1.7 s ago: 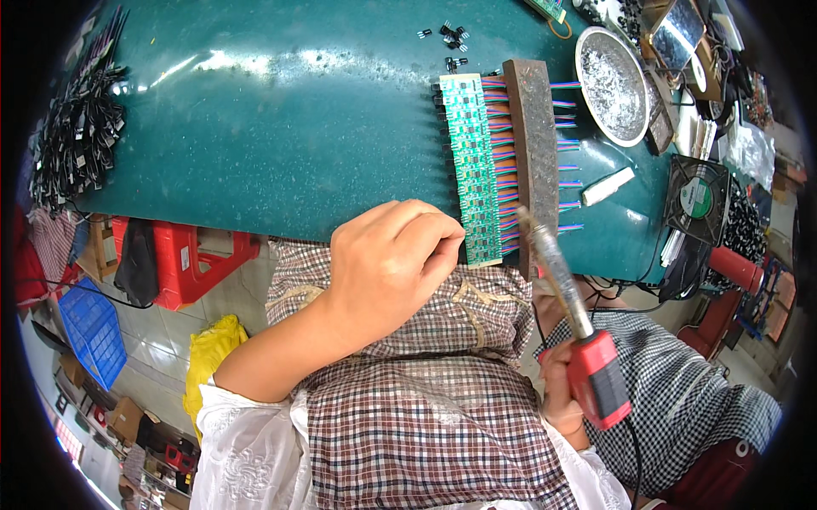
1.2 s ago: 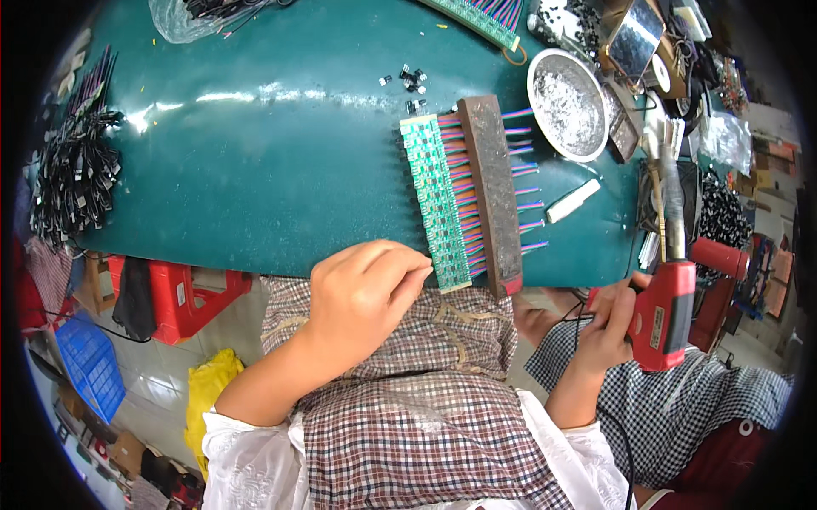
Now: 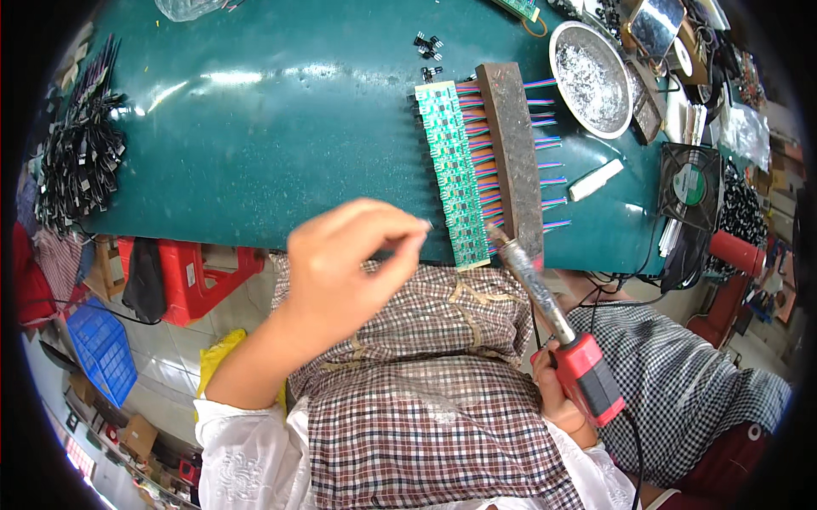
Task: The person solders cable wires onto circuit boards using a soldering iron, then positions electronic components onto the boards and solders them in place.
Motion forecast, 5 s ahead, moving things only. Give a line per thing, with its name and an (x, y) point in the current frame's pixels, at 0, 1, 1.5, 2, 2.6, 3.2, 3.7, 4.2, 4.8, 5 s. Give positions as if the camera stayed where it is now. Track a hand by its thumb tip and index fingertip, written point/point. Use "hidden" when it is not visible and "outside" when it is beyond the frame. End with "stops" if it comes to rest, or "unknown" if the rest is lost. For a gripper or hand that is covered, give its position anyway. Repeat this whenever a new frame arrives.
red soldering iron: (571, 347) (555, 346) (552, 347) (558, 347) (551, 351) (547, 348) (546, 352) (550, 353) stops
small black electronic component: (429, 227) (446, 250) (452, 250) hidden hidden (454, 247) stops
left hand: (412, 231)/(414, 222) (424, 255)/(428, 250) (439, 259)/(437, 255) unknown

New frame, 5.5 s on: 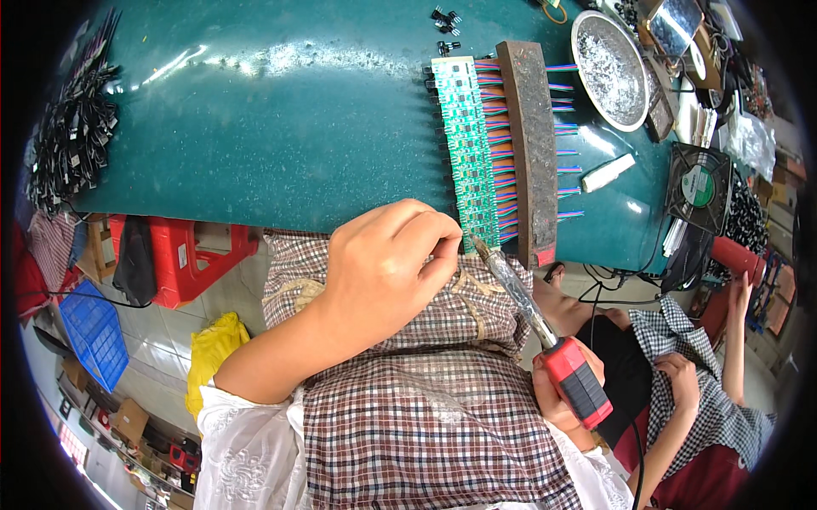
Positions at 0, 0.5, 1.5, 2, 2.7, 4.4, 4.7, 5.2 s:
red soldering iron: (555, 347) (554, 345) (569, 340) (571, 337) (556, 350) stops
small black electronic component: hidden hidden (437, 11) (435, 9) (463, 250) hidden (462, 244) (462, 244)

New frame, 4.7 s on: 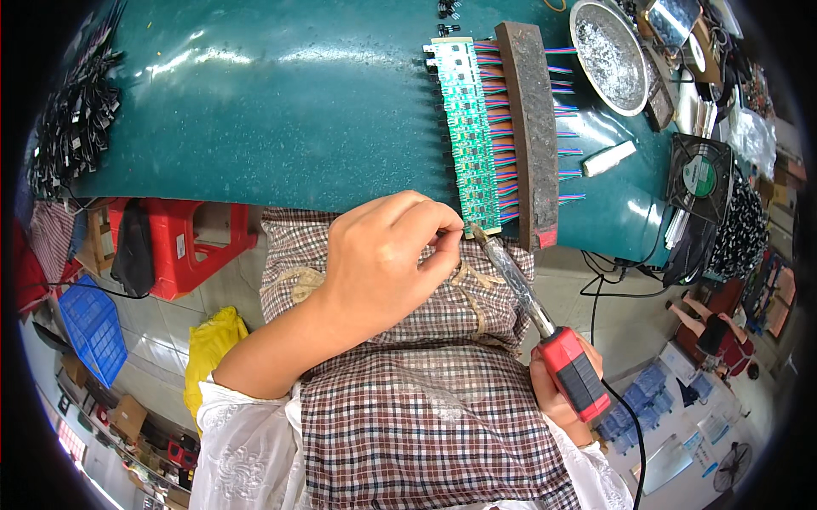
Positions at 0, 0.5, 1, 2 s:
red soldering iron: (553, 338) (554, 338) (555, 340) (652, 300)
right hand: (531, 356)/(540, 349) (533, 355)/(541, 350) (532, 357)/(542, 353) (605, 317)/(611, 310)

